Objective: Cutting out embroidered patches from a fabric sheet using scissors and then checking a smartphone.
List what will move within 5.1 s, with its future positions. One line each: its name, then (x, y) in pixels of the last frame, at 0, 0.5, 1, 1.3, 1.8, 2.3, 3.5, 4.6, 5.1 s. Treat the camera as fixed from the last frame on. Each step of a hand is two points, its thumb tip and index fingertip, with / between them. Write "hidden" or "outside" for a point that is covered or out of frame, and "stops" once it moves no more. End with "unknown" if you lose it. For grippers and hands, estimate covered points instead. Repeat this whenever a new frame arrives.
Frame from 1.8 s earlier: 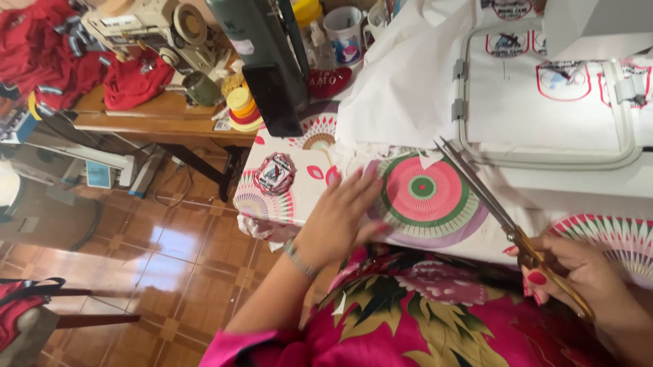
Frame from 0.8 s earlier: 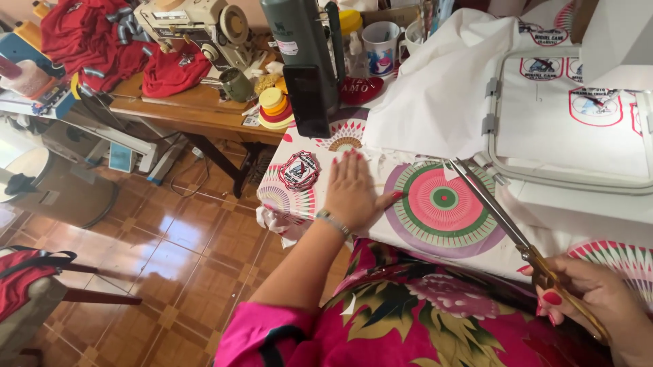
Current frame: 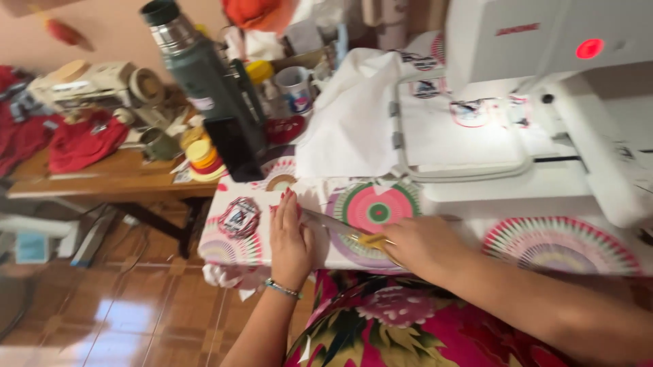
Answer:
gold-handled scissors: (357, 236) (356, 218) (349, 223) (341, 216) stops
black smartphone: (235, 149) (235, 149) (237, 150) (356, 233) (383, 267) (382, 276) (547, 215) (511, 202) (505, 205)
left hand: (303, 230)/(294, 195) (265, 171)/(220, 146) (259, 150)/(191, 124) (386, 252)/(318, 180) (342, 222)/(401, 218) (341, 230)/(394, 228) (323, 216)/(323, 223) stops
right hand: (380, 244)/(383, 240) (387, 232)/(385, 223) (389, 248)/(385, 236) (390, 280)/(378, 234) (417, 275)/(391, 266) (404, 309)/(394, 289) (554, 226)/(548, 229) (501, 245)/(509, 213) (496, 252)/(506, 218)

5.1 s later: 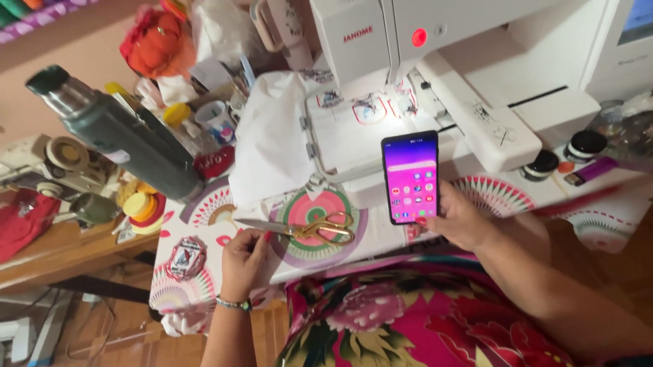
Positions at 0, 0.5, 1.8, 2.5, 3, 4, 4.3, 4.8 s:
left hand: (266, 233)/(268, 240) (265, 233)/(266, 241) (264, 232)/(266, 241) (264, 233)/(266, 243) (263, 232)/(264, 241) (409, 239)/(395, 185) (313, 225)/(282, 198) (296, 229)/(262, 203)

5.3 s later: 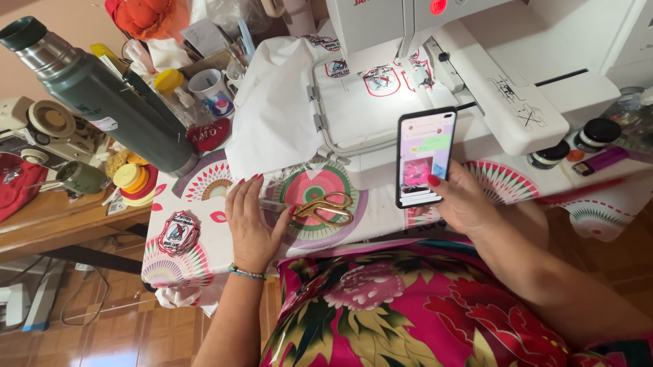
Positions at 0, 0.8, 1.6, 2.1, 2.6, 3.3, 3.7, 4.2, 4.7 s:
right hand: (427, 176)/(424, 167) (419, 200)/(419, 175) (422, 201)/(419, 174) (422, 204)/(421, 173) (420, 208)/(418, 172) (421, 208)/(417, 172) (420, 207)/(417, 172) (421, 207)/(418, 173) (423, 196)/(416, 175)

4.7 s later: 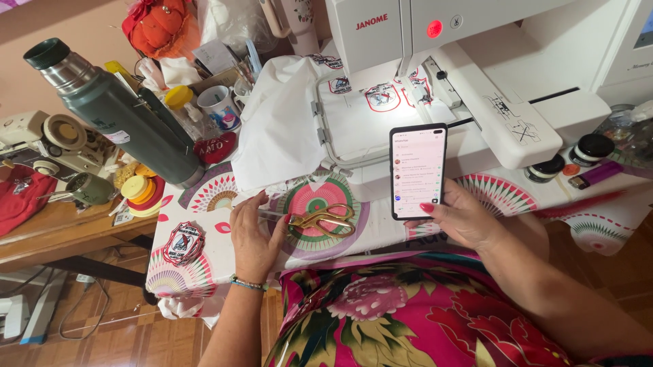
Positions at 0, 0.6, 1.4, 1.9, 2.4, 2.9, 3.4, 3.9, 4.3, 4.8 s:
left hand: (288, 215)/(264, 193) (302, 221)/(282, 196) (411, 254)/(403, 209) (292, 218)/(262, 193) (300, 221)/(270, 195) (298, 221)/(269, 194) (298, 221)/(270, 195) (402, 239)/(387, 184) (406, 233)/(390, 183) (399, 217)/(401, 185)
right hand: (423, 207)/(416, 187) (438, 176)/(423, 180) (447, 179)/(421, 180) (440, 182)/(420, 184) (422, 218)/(411, 190) (423, 225)/(413, 188) (421, 223)/(412, 191) (418, 220)/(412, 190) stops

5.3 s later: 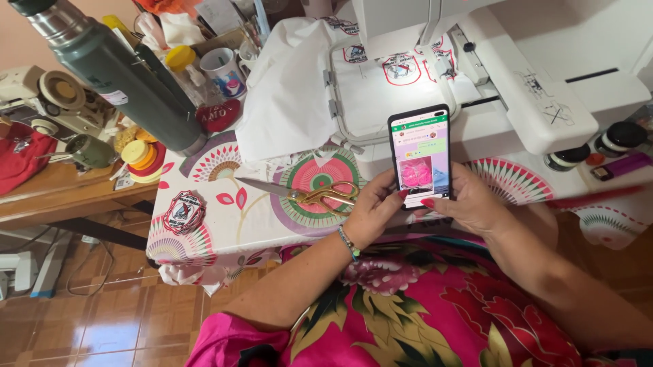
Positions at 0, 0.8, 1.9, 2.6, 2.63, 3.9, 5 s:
left hand: (406, 191)/(415, 168) (410, 183)/(414, 172) (412, 188)/(415, 173) (408, 194)/(414, 166) (408, 193)/(414, 166) (416, 201)/(418, 168) (406, 188)/(412, 165)
right hand: (420, 209)/(424, 175) (420, 207)/(420, 175) (421, 199)/(420, 175) (425, 200)/(424, 172) (424, 200)/(423, 172) (424, 187)/(424, 174) (418, 204)/(421, 175)

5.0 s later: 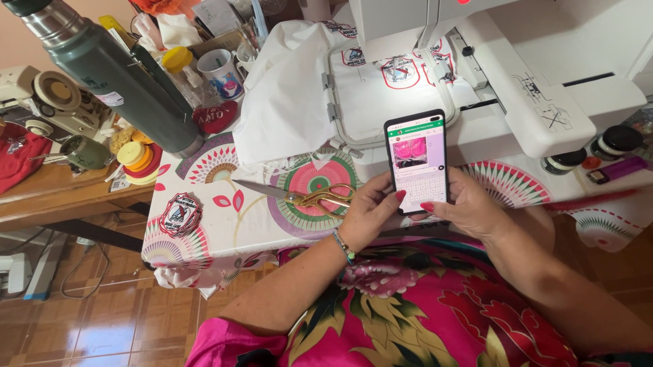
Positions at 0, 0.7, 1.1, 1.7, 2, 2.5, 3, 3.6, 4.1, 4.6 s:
left hand: (403, 190)/(410, 168) (410, 191)/(407, 172) (411, 190)/(409, 176) (410, 194)/(408, 171) (410, 193)/(408, 172) (406, 192)/(407, 169) (414, 206)/(415, 169) (409, 191)/(406, 172) (414, 194)/(412, 181) (408, 199)/(405, 167)
right hand: (416, 207)/(419, 177) (423, 200)/(416, 177) (429, 187)/(415, 175) (431, 190)/(420, 176) (416, 207)/(416, 180) (419, 207)/(416, 182) (415, 196)/(418, 177) (422, 202)/(421, 180) (439, 174)/(421, 170) (428, 208)/(423, 182)

